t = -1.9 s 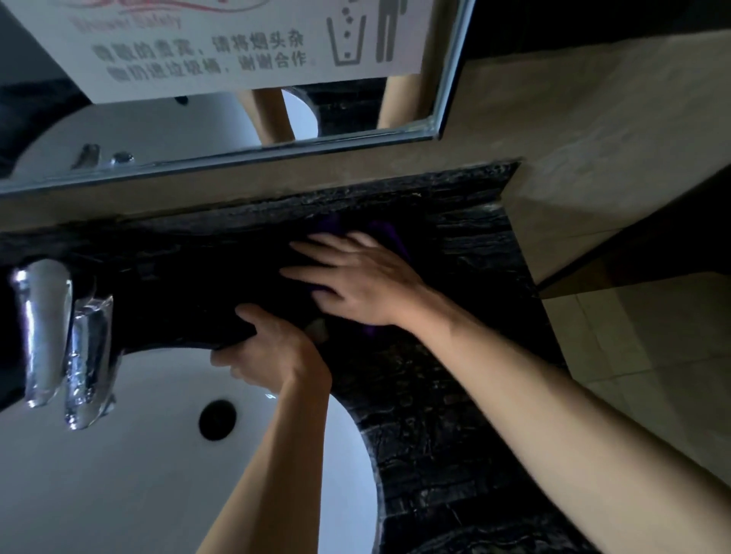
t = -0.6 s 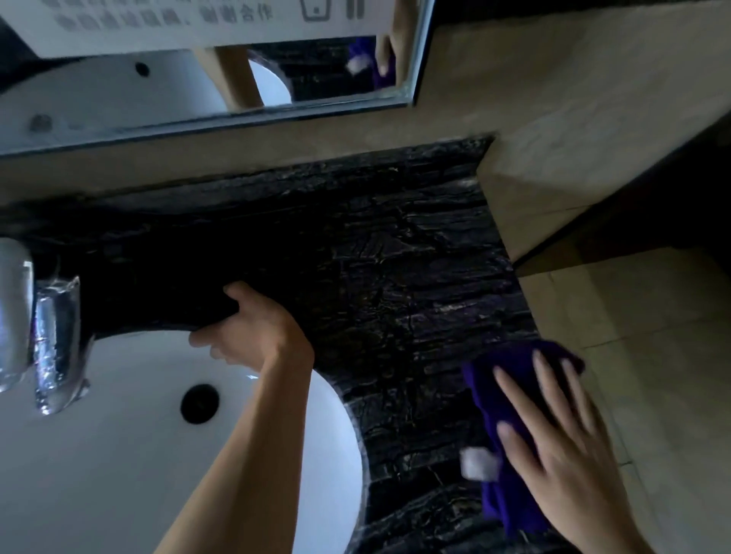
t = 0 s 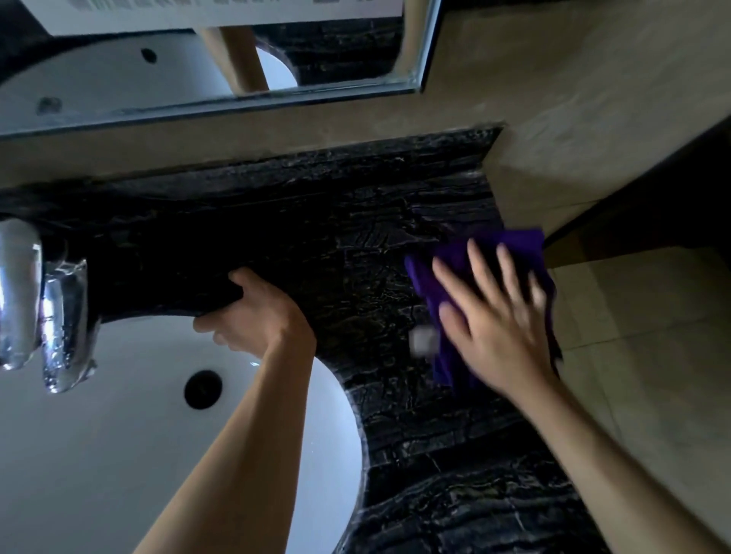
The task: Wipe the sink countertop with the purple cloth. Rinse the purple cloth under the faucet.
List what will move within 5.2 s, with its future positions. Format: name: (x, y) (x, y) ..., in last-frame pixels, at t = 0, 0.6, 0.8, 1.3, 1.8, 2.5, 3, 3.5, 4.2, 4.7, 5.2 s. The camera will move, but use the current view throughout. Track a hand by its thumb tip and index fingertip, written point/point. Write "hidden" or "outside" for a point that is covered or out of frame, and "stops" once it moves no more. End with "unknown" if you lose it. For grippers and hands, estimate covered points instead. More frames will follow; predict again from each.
purple cloth: (482, 304) (467, 259) (413, 266) (531, 434) (499, 338) (531, 428) (480, 532) outside (431, 427) (427, 429) (424, 431)
left hand: (232, 274)/(221, 307) (231, 275)/(220, 308) (227, 271)/(219, 308) (237, 271)/(216, 308) (239, 277)/(211, 299) (399, 394)/(351, 387) (370, 546)/(361, 505) outside outside outside/(28, 363) outside/(13, 331)
right hand: (446, 310)/(441, 265) (438, 259)/(440, 216) (360, 296)/(351, 249) (476, 442)/(473, 385) (484, 341)/(484, 294) (485, 433)/(488, 380) outside/(393, 505) outside (367, 434)/(379, 371) (373, 433)/(385, 371) (376, 429)/(389, 369)

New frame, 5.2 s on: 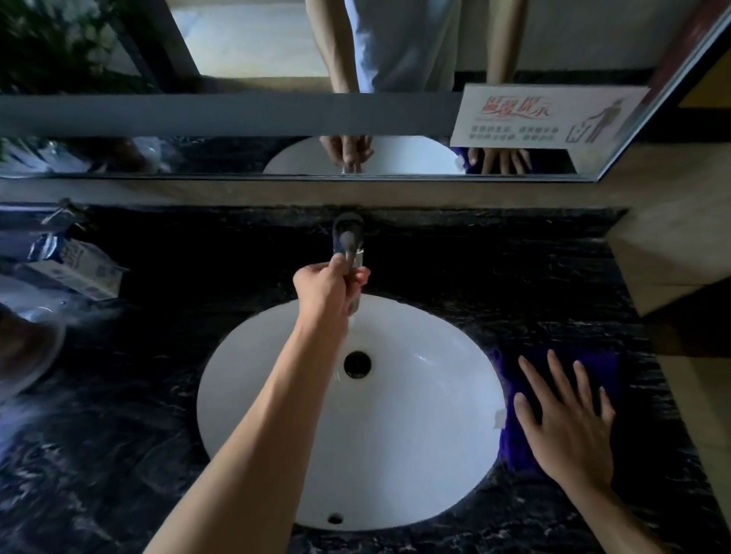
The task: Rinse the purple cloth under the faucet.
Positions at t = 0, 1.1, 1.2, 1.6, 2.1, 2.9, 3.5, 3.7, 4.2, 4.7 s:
purple cloth: (560, 406) (444, 388) (415, 387) (352, 367) (351, 340) (378, 337) (378, 344) (364, 342) (324, 338) (343, 342)
left hand: (338, 258)/(358, 271) (360, 403)/(369, 399) (362, 396)/(369, 397) (327, 357)/(337, 356) (321, 332)/(329, 330) (343, 342)/(346, 330) (353, 330)/(356, 326) (332, 324)/(338, 324) (294, 324)/(294, 314) (344, 328)/(355, 327)
right hand: (521, 397)/(530, 361) (441, 400)/(452, 358) (418, 380)/(423, 351) (380, 348)/(379, 336) (398, 339)/(397, 334) (414, 347)/(415, 334) (403, 328)/(400, 329) (393, 328)/(392, 326) (348, 323)/(350, 311) (336, 322)/(349, 323)

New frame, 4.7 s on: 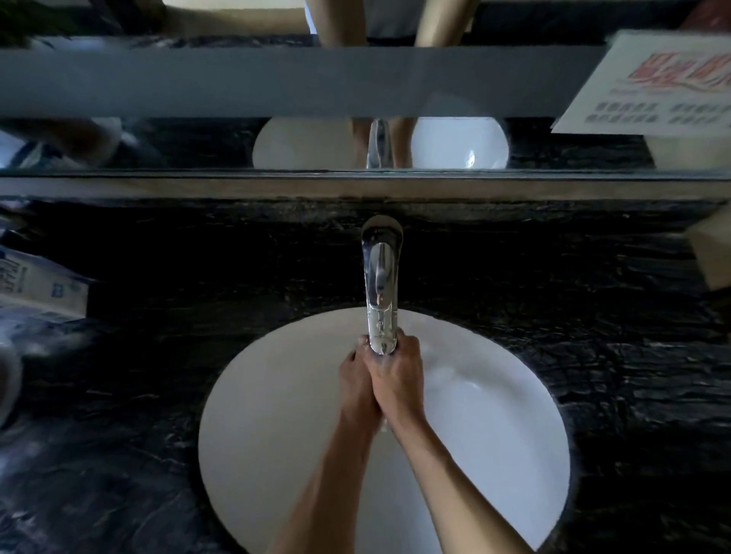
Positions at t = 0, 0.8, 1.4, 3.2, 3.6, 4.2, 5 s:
purple cloth: (371, 370) (407, 377) (395, 370) hidden hidden (377, 370) (416, 363)
left hand: (369, 348)/(384, 350) (356, 347)/(376, 360) (354, 344)/(364, 348) unknown
right hand: (360, 342)/(375, 342) (448, 344)/(435, 346) (436, 348)/(427, 343) unknown

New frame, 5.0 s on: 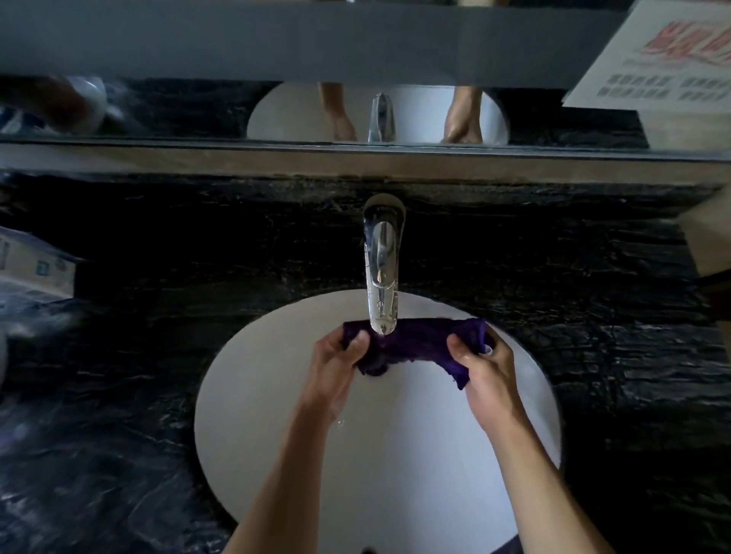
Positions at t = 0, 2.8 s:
purple cloth: (413, 345) (366, 359)
left hand: (368, 334)/(376, 336) (338, 327)/(353, 341)
right hand: (445, 339)/(446, 329) (387, 300)/(384, 321)

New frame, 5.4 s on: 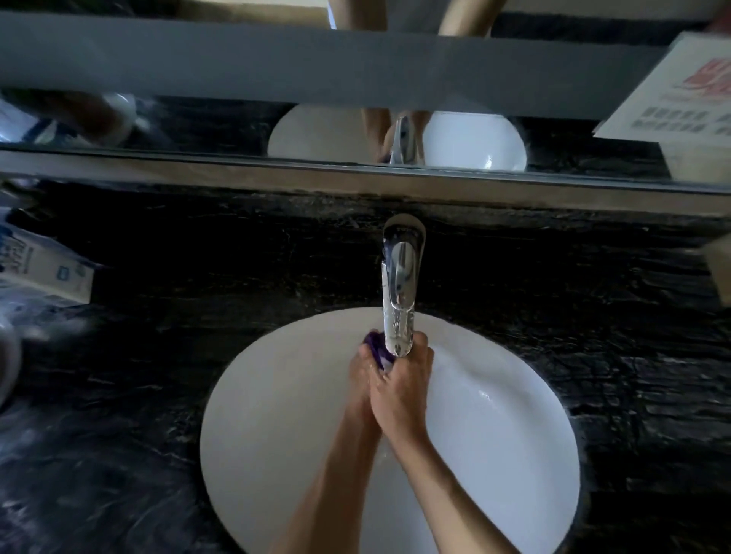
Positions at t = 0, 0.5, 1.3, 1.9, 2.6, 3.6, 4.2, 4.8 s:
purple cloth: (379, 351) (386, 363) (396, 381) (406, 373) (399, 372) (384, 368) (379, 387) (364, 413)

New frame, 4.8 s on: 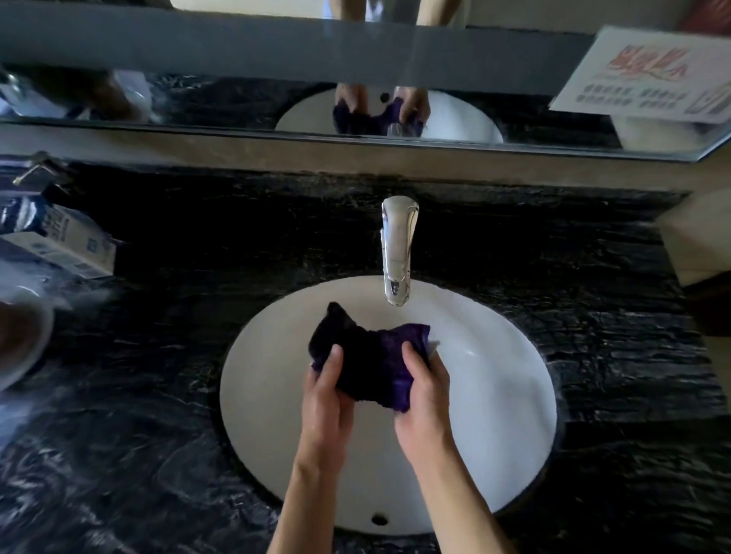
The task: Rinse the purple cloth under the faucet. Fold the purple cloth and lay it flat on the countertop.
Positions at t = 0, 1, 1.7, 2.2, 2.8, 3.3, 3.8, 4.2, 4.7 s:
purple cloth: (369, 360) (410, 367) (400, 356) (389, 370) (395, 366) (410, 383) (531, 405) (665, 422) (643, 430)
left hand: (343, 345)/(352, 330) (409, 346)/(434, 361) (423, 395)/(414, 391) (419, 407)/(410, 399) (417, 397)/(400, 386) (387, 363)/(405, 365) (514, 391)/(509, 386) (604, 432)/(583, 404) (600, 468)/(599, 429)
right hand: (398, 347)/(393, 340) (404, 343)/(387, 322) (396, 361)/(402, 354) (383, 344)/(375, 341) (394, 345)/(392, 347) (457, 346)/(407, 355) (568, 413)/(559, 383) (725, 423)/outside (673, 469)/(684, 440)

